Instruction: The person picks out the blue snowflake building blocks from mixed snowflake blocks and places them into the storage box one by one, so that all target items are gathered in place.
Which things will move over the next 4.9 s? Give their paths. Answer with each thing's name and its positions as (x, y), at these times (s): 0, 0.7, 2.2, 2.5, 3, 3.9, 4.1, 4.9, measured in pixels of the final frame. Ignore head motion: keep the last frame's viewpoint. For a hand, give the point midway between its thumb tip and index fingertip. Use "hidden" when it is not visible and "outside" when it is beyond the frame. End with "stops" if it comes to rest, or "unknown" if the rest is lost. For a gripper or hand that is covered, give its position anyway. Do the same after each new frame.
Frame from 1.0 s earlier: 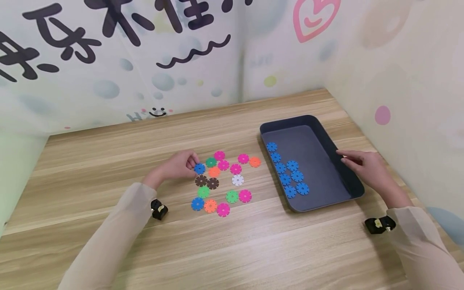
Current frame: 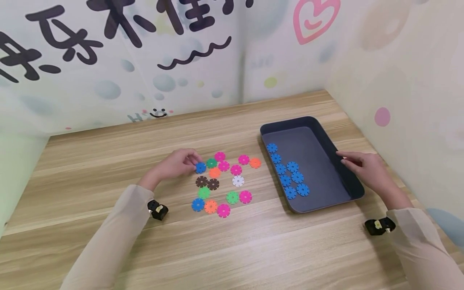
blue snowflake block: (201, 168) (230, 164) (288, 146) (287, 149) (288, 153) stops
left hand: (198, 165) (228, 161) (287, 140) (288, 143) (288, 147) (288, 148) (289, 147) (274, 142)

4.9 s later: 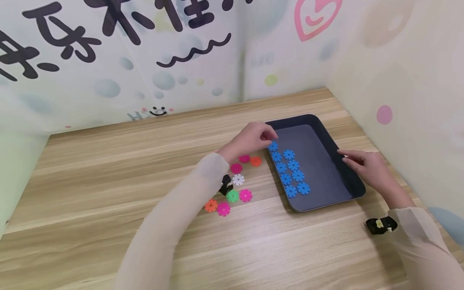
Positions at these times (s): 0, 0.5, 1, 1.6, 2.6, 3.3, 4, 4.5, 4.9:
blue snowflake block: (197, 203) (197, 203) (197, 203) (197, 203) (197, 204) (200, 200) (241, 161) (276, 144) (288, 135)
left hand: (274, 141) (240, 152) (212, 176) (195, 198) (196, 204) (198, 197) (240, 157) (275, 140) (286, 130)

